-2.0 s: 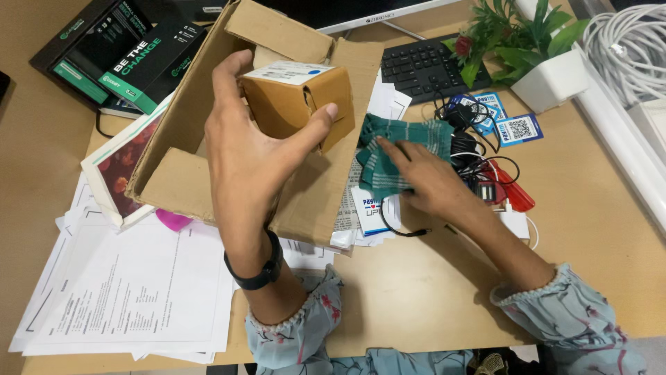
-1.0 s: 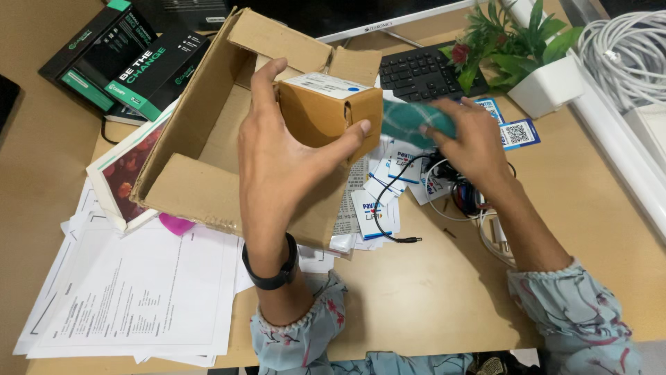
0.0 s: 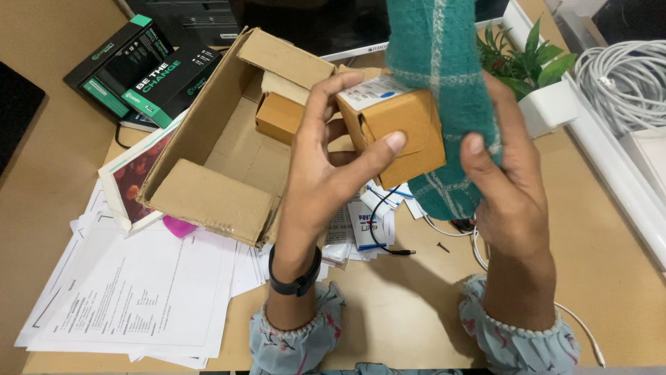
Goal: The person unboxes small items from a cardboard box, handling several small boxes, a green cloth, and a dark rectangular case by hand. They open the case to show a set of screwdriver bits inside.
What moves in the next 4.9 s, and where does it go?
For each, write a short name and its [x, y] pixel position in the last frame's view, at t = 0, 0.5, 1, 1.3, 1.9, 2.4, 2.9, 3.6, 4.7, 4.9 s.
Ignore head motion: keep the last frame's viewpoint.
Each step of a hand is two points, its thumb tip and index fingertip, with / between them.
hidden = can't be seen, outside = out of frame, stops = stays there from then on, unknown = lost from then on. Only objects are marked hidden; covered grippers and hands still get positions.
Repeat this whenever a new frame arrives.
small brown box marked 100: [392, 130] [416, 140] [430, 173] [366, 120] [405, 150] [443, 128] [482, 154] [410, 134] [414, 171] [417, 166]
green checked cloth: [447, 99] [438, 72] [428, 87] [427, 149] [409, 112] [415, 56] [406, 77] [517, 97] [441, 119] [443, 111]
left hand: [396, 144]/[362, 79] [419, 153]/[382, 84] [414, 186]/[393, 104] [425, 186]/[351, 70] [433, 188]/[367, 62] [478, 197]/[393, 61] [469, 217]/[450, 89] [428, 189]/[381, 76] [429, 212]/[389, 81] [428, 211]/[387, 80]
right hand: [460, 143]/[457, 81] [477, 124]/[456, 75] [491, 116]/[464, 96] [489, 158]/[456, 137] [453, 117]/[410, 115] [494, 125]/[451, 101] [494, 109]/[468, 91] [524, 101]/[534, 74] [478, 161]/[440, 111] [490, 138]/[464, 85]

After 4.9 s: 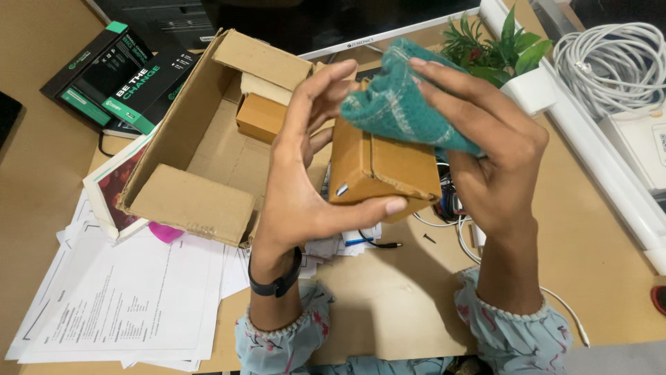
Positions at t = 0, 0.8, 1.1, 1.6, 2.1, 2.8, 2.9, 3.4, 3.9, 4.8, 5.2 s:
small brown box marked 100: [382, 161] [370, 127] [389, 116] [406, 119] [360, 107] [351, 123] [356, 128] [346, 115] [356, 137] [393, 161] [397, 143]
green checked cloth: [404, 104] [404, 105] [419, 163] [411, 198] [444, 77] [418, 112] [422, 112] [412, 112] [405, 107] [408, 86] [415, 86]
left hand: [396, 206]/[346, 77] [407, 169]/[332, 60] [433, 161]/[328, 60] [445, 177]/[327, 52] [387, 153]/[290, 26] [392, 178]/[316, 36] [395, 189]/[334, 49] [390, 173]/[316, 52] [376, 194]/[319, 67] [407, 221]/[364, 81] [416, 197]/[376, 72]
right hand: [453, 129]/[421, 77] [439, 102]/[389, 86] [441, 110]/[414, 97] [429, 119]/[408, 105] [455, 98]/[465, 44] [461, 138]/[419, 107] [462, 138]/[413, 104] [469, 142]/[423, 105] [463, 137]/[420, 90] [440, 118]/[418, 75] [431, 115]/[413, 72]

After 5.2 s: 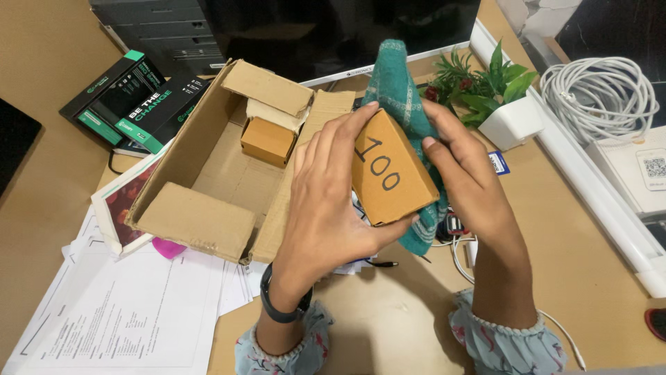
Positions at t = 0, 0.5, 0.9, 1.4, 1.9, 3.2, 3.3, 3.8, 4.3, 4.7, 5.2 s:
small brown box marked 100: [391, 167] [413, 157] [429, 151] [387, 162] [365, 150] [355, 162] [359, 158] [372, 175] [373, 176] [380, 149] [395, 131]
green checked cloth: [408, 115] [432, 214] [442, 224] [431, 136] [425, 142] [418, 130] [415, 141] [429, 113] [405, 128] [403, 232] [428, 191]
left hand: [410, 216]/[372, 104] [437, 208]/[372, 100] [444, 213]/[381, 99] [415, 218]/[351, 110] [386, 195]/[339, 106] [384, 206]/[354, 105] [401, 201]/[344, 98] [412, 232]/[349, 104] [400, 238]/[357, 109] [406, 170]/[340, 99] [403, 152]/[365, 101]
right hand: [423, 140]/[407, 102] [431, 150]/[402, 118] [454, 132]/[442, 116] [451, 151]/[443, 134] [451, 158]/[434, 126] [448, 142]/[427, 105] [457, 158]/[433, 112] [461, 140]/[426, 117] [424, 138]/[414, 105] [397, 187]/[381, 137] [415, 146]/[425, 101]

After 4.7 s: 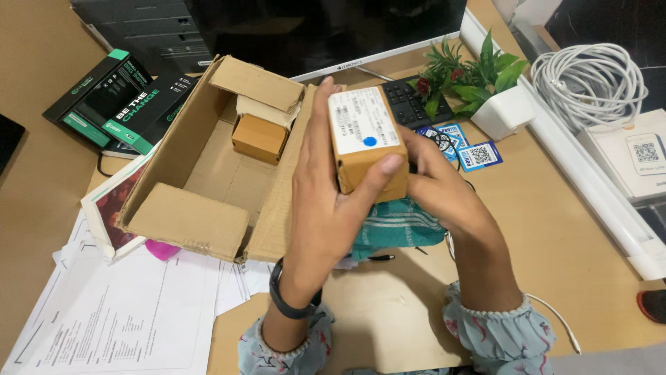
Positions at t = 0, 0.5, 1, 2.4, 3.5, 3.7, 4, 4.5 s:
small brown box marked 100: [367, 141] [383, 122] [356, 150] [352, 144] [213, 117] [237, 117] [245, 119] [256, 124]
green checked cloth: [395, 224] [419, 182] [415, 125] [406, 149] [391, 176] [395, 173] [412, 175] [431, 168]
left hand: [394, 161]/[326, 91] [391, 144]/[351, 92] [326, 135]/[348, 111] [358, 149]/[337, 104] [213, 112]/[185, 105] [235, 111]/[221, 114] [244, 109]/[219, 110] [262, 120]/[224, 116]
right hand: [388, 180]/[370, 129] [404, 137]/[413, 91] [440, 138]/[438, 107] [411, 151]/[409, 103] [423, 175]/[388, 156] [426, 175]/[393, 154] [442, 174]/[410, 152] [452, 169]/[427, 142]

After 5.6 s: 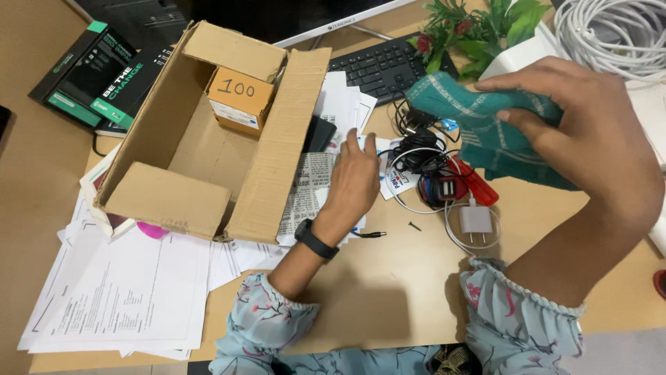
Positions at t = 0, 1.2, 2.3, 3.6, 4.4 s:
green checked cloth: [489, 127] [511, 124] [335, 131] [375, 157] [316, 151]
dark gray AGARO case: [319, 134] [379, 186] [293, 148] [261, 187] [244, 179]
left hand: [372, 162]/[367, 134] [385, 206]/[374, 168] [261, 71]/[307, 70] [291, 136]/[314, 111] [251, 118]/[294, 94]
right hand: [502, 119]/[483, 84] [525, 111]/[512, 76] [350, 173]/[347, 111] [368, 158]/[380, 111] [312, 206]/[326, 117]

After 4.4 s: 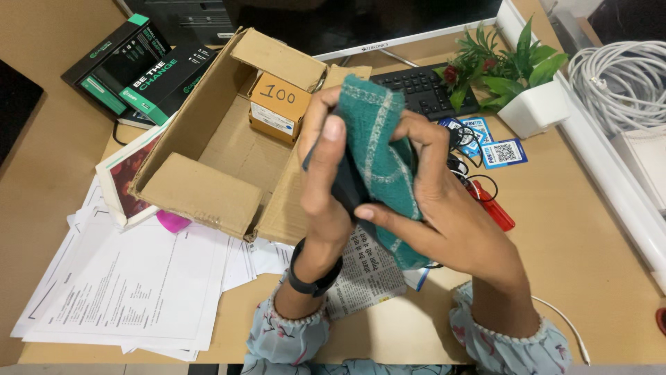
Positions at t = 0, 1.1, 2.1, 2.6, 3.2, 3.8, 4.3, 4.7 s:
green checked cloth: [380, 161] [451, 155] [419, 189] [390, 159] [432, 141] [371, 175] [440, 150] [483, 173]
dark gray AGARO case: [341, 177] [364, 115] [327, 128] [356, 85] [390, 184] [319, 131] [301, 147] [358, 131]
left hand: [335, 124]/[367, 108] [375, 101]/[320, 81] [270, 114]/[288, 92] [348, 114]/[364, 88] [390, 110]/[432, 121] [248, 104]/[298, 81] [197, 164]/[237, 85] [338, 119]/[337, 94]
right hand: [366, 211]/[396, 131] [415, 151]/[446, 95] [384, 200]/[389, 130] [368, 165]/[399, 109] [422, 123]/[459, 80] [351, 193]/[368, 105] [401, 158]/[397, 98] [475, 164]/[476, 107]

